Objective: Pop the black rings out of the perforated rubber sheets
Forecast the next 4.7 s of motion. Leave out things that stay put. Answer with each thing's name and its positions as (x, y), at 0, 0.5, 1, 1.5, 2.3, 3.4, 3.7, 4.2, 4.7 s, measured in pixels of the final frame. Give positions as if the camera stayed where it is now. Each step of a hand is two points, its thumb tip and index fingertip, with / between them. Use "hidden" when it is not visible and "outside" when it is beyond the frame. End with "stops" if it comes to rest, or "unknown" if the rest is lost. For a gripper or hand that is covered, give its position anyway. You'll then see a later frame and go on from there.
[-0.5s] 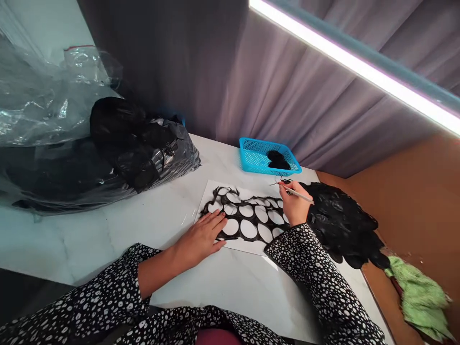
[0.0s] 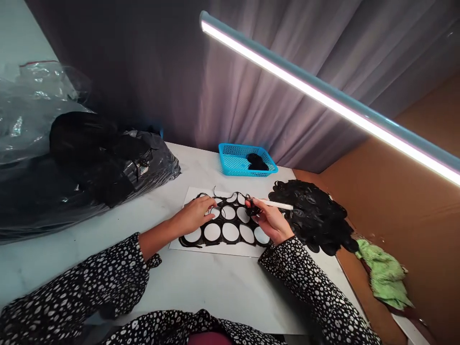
white craft knife: (274, 204) (256, 208) (238, 212) (248, 195) (265, 188) (301, 236) (300, 237) (296, 230) (233, 231)
bunch of black rubber rings: (252, 208) (232, 212) (220, 211) (229, 204) (244, 185) (273, 234) (272, 234) (274, 232) (216, 235)
left hand: (213, 213)/(216, 211) (211, 210)/(216, 208) (210, 212)/(212, 217) (214, 217)/(218, 200) (211, 218)/(221, 210) (266, 231)/(268, 223) (268, 233)/(266, 221) (239, 238)/(243, 229) (210, 262)/(213, 242)
right hand: (253, 199)/(255, 200) (235, 211)/(242, 214) (218, 220)/(226, 221) (235, 198)/(239, 200) (245, 176)/(249, 175) (295, 237)/(296, 238) (295, 239)/(295, 239) (285, 228)/(287, 227) (213, 238)/(219, 240)

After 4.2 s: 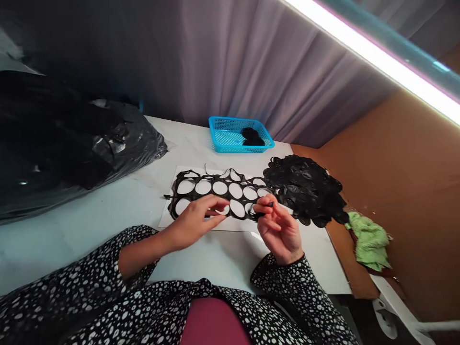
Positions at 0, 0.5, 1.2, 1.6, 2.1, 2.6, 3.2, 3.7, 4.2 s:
white craft knife: (283, 208) (220, 211) (245, 175) (209, 209) (201, 222) (196, 249) (253, 195) (272, 215) (265, 227)
bunch of black rubber rings: (260, 211) (202, 215) (194, 213) (189, 212) (184, 217) (189, 215) (229, 208) (248, 195) (255, 199)
left hand: (224, 218)/(229, 209) (197, 241)/(201, 222) (196, 242)/(199, 223) (182, 248)/(180, 227) (181, 248)/(179, 229) (178, 246)/(179, 231) (223, 213)/(236, 183) (262, 187)/(260, 172) (268, 215)/(272, 156)
right hand: (271, 206)/(274, 205) (198, 218)/(205, 220) (239, 179)/(237, 182) (188, 218)/(196, 219) (183, 226)/(185, 228) (183, 226)/(184, 232) (231, 205)/(239, 205) (243, 228)/(252, 229) (248, 206)/(240, 200)

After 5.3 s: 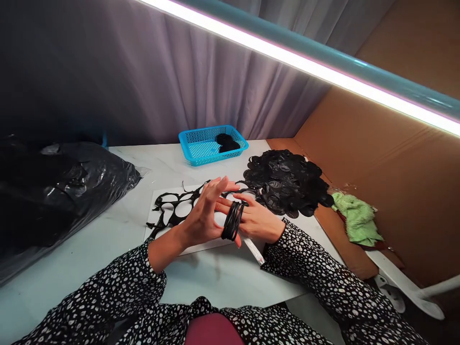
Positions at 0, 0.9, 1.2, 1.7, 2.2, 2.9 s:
white craft knife: (252, 248) (262, 203) (256, 205) (233, 190) (227, 157) (236, 136)
black perforated rubber sheet: (193, 204) (193, 204) (193, 204) (193, 204) (193, 204) (210, 216)
bunch of black rubber rings: (233, 220) (234, 207) (231, 210) (207, 194) (206, 173) (224, 147)
left hand: (247, 240)/(226, 178) (233, 221)/(233, 218) (230, 215)/(228, 210) (204, 191)/(207, 186) (194, 188)/(195, 183) (195, 213)/(194, 209)
right hand: (230, 225)/(221, 223) (256, 206)/(257, 210) (245, 210)/(250, 214) (214, 205)/(222, 201) (209, 167)/(215, 168) (230, 149)/(232, 147)

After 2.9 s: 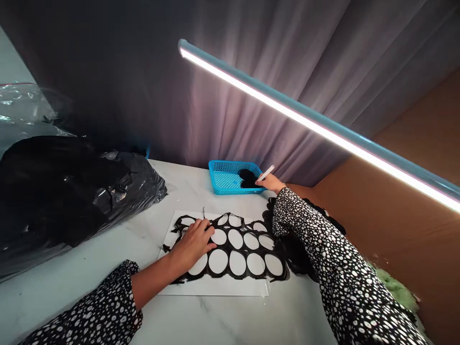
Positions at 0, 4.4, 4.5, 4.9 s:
white craft knife: (265, 173) hidden hidden (139, 177)
black perforated rubber sheet: hidden (40, 205) (34, 213) (39, 198)
left hand: (214, 242)/(215, 237) (52, 204)/(61, 200) (58, 199)/(56, 200) (110, 137)/(109, 142)

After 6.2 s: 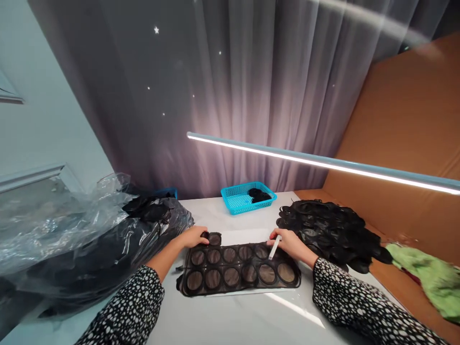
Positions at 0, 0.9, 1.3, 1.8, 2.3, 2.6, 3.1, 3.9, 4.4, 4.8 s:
white craft knife: (275, 246) (293, 237) (289, 238) (287, 239) (303, 217) (299, 258) (297, 260) (291, 254) (279, 264) (277, 276)
black perforated rubber sheet: (237, 266) (226, 264) stops
left hand: (209, 238)/(208, 235) (264, 284)/(268, 257) (268, 285)/(275, 261) unknown
right hand: (268, 242)/(271, 240) (273, 239)/(279, 242) (275, 248)/(277, 249) (274, 249)/(277, 250) (294, 221)/(295, 227) (282, 261)/(285, 267) (282, 267)/(287, 271) (277, 251)/(277, 255) (264, 271)/(270, 276) (264, 275)/(268, 279)

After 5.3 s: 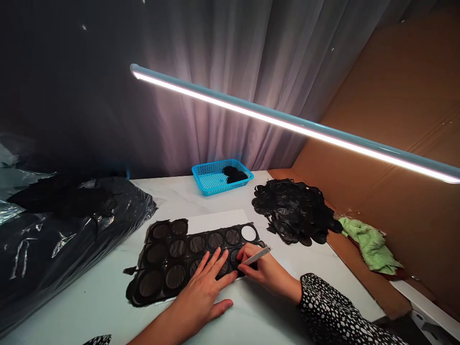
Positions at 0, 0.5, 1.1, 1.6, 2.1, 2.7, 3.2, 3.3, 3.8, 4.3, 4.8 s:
white craft knife: (255, 257) (255, 221) (245, 227) (265, 198) (228, 231) (234, 244) (240, 256) (240, 256) (236, 258) (230, 298) (310, 213)
left hand: (227, 301)/(240, 272) (233, 282)/(237, 257) (230, 275)/(233, 250) (226, 276)/(229, 248) (213, 281)/(216, 255) (213, 281)/(216, 255) (209, 310)/(219, 281) (209, 310)/(220, 283) (208, 309)/(221, 284) (209, 309)/(219, 284) (214, 293)/(220, 272)
right hand: (239, 267)/(244, 272) (248, 220)/(248, 224) (232, 238)/(237, 240) (251, 203)/(253, 209) (216, 244)/(220, 245) (228, 229)/(226, 233) (222, 270)/(222, 273) (221, 272)/(223, 273) (220, 273)/(224, 274) (225, 271)/(222, 273) (290, 209)/(293, 216)

